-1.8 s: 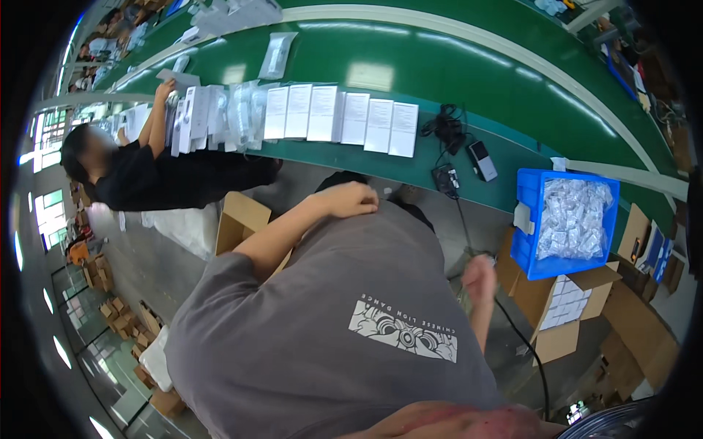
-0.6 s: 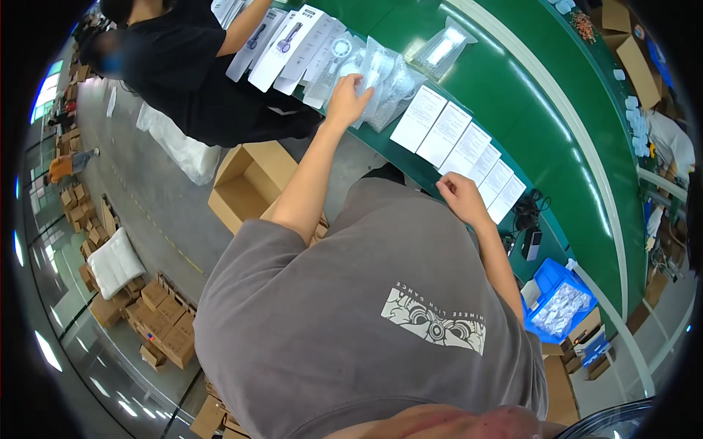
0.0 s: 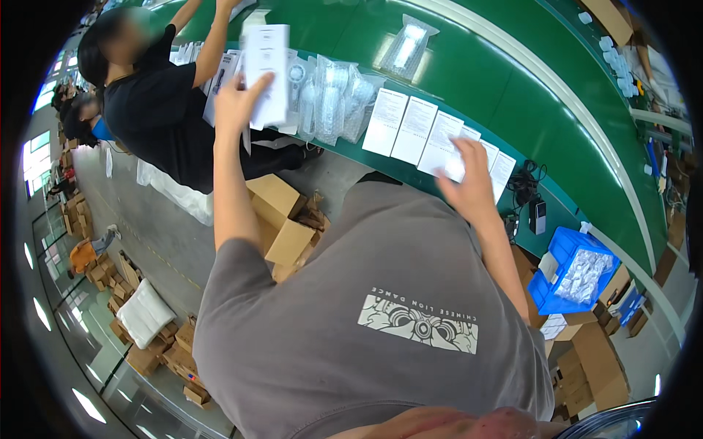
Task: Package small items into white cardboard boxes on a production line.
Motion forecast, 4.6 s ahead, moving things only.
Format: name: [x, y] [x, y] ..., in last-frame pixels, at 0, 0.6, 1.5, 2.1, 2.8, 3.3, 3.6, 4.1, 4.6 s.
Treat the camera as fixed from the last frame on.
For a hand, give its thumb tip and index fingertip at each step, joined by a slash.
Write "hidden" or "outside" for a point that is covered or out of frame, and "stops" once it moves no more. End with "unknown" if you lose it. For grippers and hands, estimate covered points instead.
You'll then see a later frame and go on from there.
white cardboard product box: [266, 75] [342, 160] [415, 194] [419, 202] [438, 185] [499, 229] [496, 236] [528, 258] [531, 265]
handheld fan in bubble wrap bag: [408, 47] [408, 47] [444, 150] [463, 177] [475, 166] [533, 215] [531, 220] [561, 260] [561, 270]
small bagged white cable: hidden hidden hidden hidden hidden hidden [554, 267] [574, 269] [556, 263]
left hand: [277, 85]/[261, 89] [308, 142]/[312, 123] [422, 153]/[426, 135] [433, 175]/[443, 142] [445, 170]/[442, 129] [509, 217]/[508, 184] [509, 220]/[504, 192] [531, 254]/[547, 214] [537, 262]/[558, 225]
right hand: [443, 164]/[450, 146] [377, 143]/[377, 124] [471, 165]/[465, 145] [454, 187]/[449, 168] [513, 185]/[510, 174] [552, 258]/[556, 261] [557, 261]/[556, 266] [573, 269]/[576, 265] [565, 257]/[565, 250]

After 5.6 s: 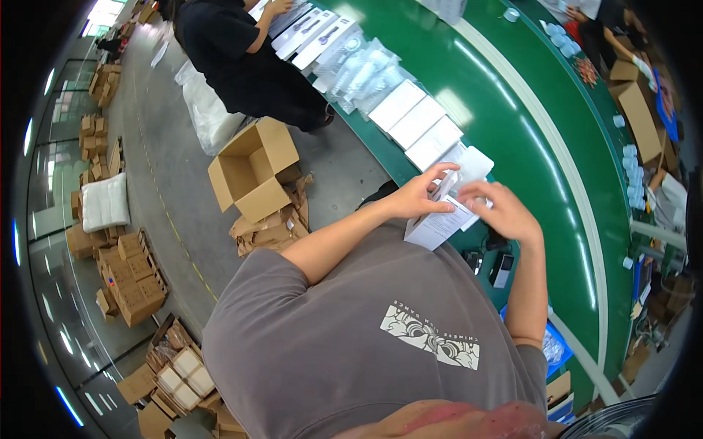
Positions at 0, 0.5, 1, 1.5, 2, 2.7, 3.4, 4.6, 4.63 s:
white cardboard product box: [440, 217] [414, 169] [428, 180] [436, 181] [435, 185] [449, 204] [463, 178] [451, 156] [451, 156]
left hand: [449, 209]/[458, 167] [418, 167]/[431, 142] [436, 177]/[443, 160] [445, 177]/[448, 161] [448, 177]/[445, 146] [461, 199]/[469, 174] [457, 157]/[458, 144] [369, 125]/[371, 123] [369, 121]/[371, 120]
right hand: [461, 213]/[460, 207] [454, 153]/[448, 144] [474, 147]/[474, 138] [461, 157]/[460, 148] [457, 170]/[455, 161] [470, 200]/[475, 185] [475, 180]/[484, 173] [455, 21]/[466, 3] [453, 25]/[462, 4]

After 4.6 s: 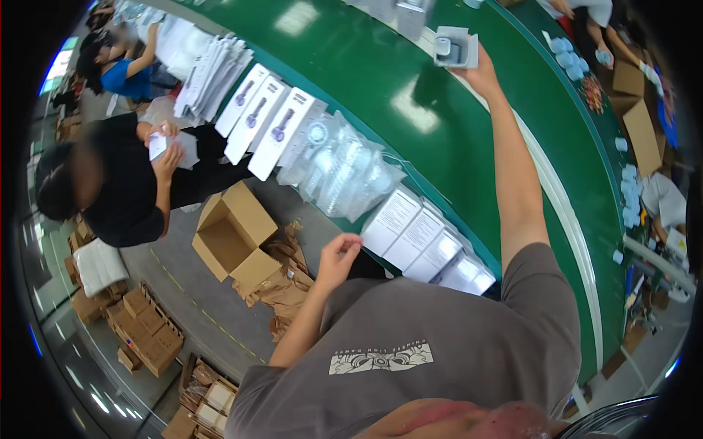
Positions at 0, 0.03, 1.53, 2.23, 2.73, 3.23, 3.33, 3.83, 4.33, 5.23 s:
white cardboard product box: [455, 49] [465, 59] [471, 377] [449, 369] [443, 396] [433, 403] [434, 400] [434, 394] [439, 415] [439, 397]
small bagged white cable: hidden hidden hidden [528, 367] [461, 364] hidden hidden hidden hidden hidden
left hand: [361, 244]/[363, 239] [361, 241]/[363, 237] [442, 371]/[469, 340] [459, 332]/[458, 323] [461, 344]/[462, 338] [446, 348]/[453, 321] [441, 346]/[451, 321] [435, 350]/[446, 334] [438, 358]/[451, 345] [448, 345]/[446, 313]
right hand: [457, 68]/[471, 36] [456, 78]/[469, 43] [497, 337]/[499, 336] [525, 370]/[527, 368] [465, 367]/[466, 359] [442, 362]/[443, 354] [443, 360]/[441, 350] [465, 358]/[464, 350] [505, 340]/[510, 332] [459, 349]/[456, 342]

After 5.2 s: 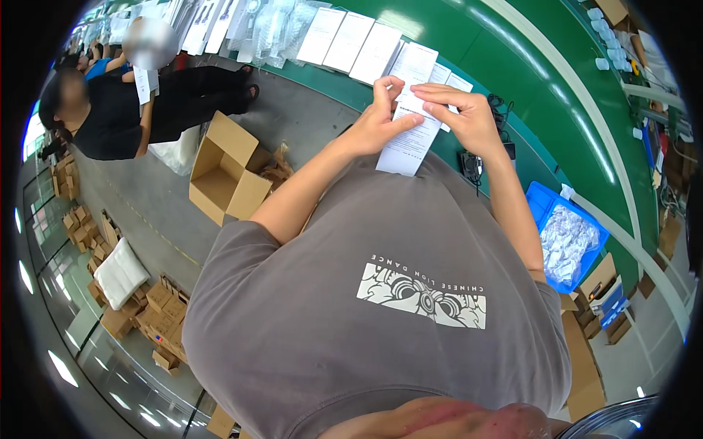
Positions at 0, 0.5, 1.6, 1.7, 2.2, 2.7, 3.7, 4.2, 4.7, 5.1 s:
white cardboard product box: [409, 137] [433, 127] [479, 117] [479, 120] [472, 126] [442, 86] [440, 63] stops
white cardboard product box: hidden hidden hidden hidden hidden hidden outside outside [332, 67] [387, 107]
left hand: [418, 116]/[399, 83] [428, 132]/[423, 95] [469, 130]/[475, 101] [467, 134]/[473, 107] [464, 143]/[472, 119] [417, 90]/[416, 68] [311, 74]/[313, 71] [286, 59]/[283, 54] [313, 43]/[322, 35] [387, 62]/[382, 47]
right hand: [429, 106]/[419, 97] [448, 129]/[443, 110] [463, 140]/[488, 111] [465, 140]/[483, 116] [467, 137]/[481, 120] [453, 75]/[454, 68] outside outside [532, 78]/[532, 78] [528, 233]/[531, 234]

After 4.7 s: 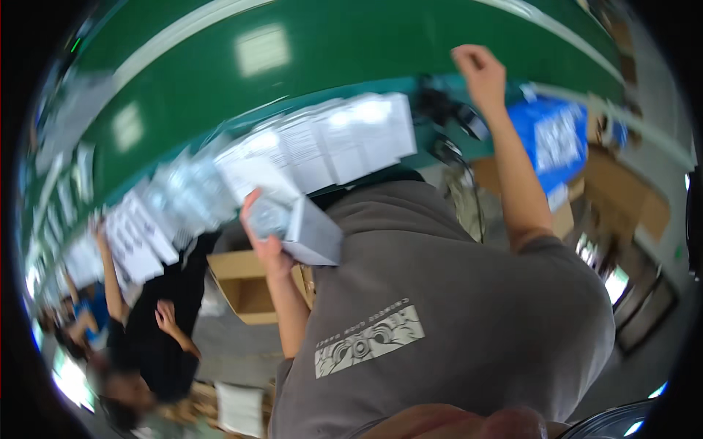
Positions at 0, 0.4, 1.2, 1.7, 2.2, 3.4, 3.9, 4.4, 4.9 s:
white cardboard product box: [300, 228] [376, 219] [445, 236] [442, 254] [447, 258] [447, 254] [452, 250] [444, 243] [451, 253]
small bagged white cable: hidden hidden [550, 139] [422, 211] [434, 224] hidden hidden hidden hidden
left hand: [270, 237]/[253, 193] [344, 197]/[318, 169] [406, 192]/[386, 169] [398, 199]/[380, 185] [399, 194]/[387, 182] [421, 207]/[422, 195] [405, 196]/[405, 175] [427, 204]/[423, 186] [442, 209]/[431, 189]
right hand: [459, 53]/[457, 51] [521, 147]/[524, 144] [544, 140]/[551, 148] [432, 208]/[432, 194] [448, 223]/[440, 215] [457, 204]/[453, 202] [444, 208]/[436, 209] [448, 198]/[440, 197] [439, 138]/[432, 130]

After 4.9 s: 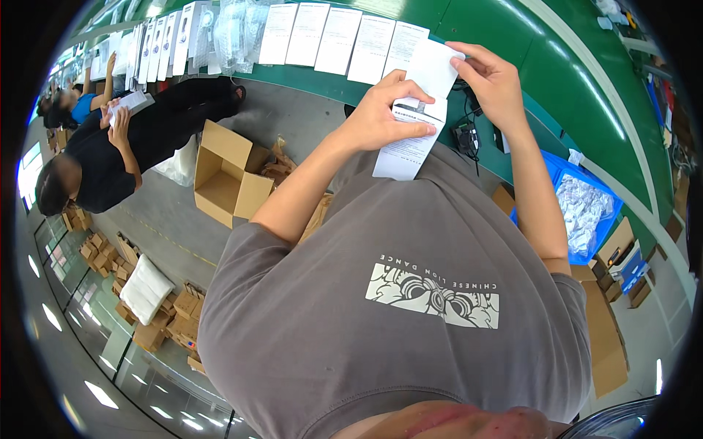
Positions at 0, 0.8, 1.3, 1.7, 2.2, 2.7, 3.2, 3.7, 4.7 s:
white cardboard product box: [409, 137] [409, 143] [412, 144] [418, 148] [446, 120] [432, 75] [426, 76] [405, 64] [405, 64]
white cardboard product box: hidden hidden hidden hidden [191, 38] [191, 38] [191, 38] [191, 38] [208, 90]
handheld fan in bubble wrap bag: hidden hidden hidden hidden hidden hidden outside outside [170, 11]
left hand: [428, 132]/[428, 106] [434, 127]/[407, 78] [437, 131]/[420, 85] [439, 130]/[423, 83] [450, 94]/[430, 55] [349, 82]/[350, 77] [317, 54]/[319, 49] [267, 49]/[272, 45] [203, 50]/[221, 61]
right hand: [460, 59]/[457, 49] [431, 111]/[420, 95] [435, 109]/[422, 98] [439, 123]/[424, 109] [448, 129]/[448, 96] [431, 91]/[442, 77] [454, 73]/[467, 75] outside [247, 46]/[221, 25]

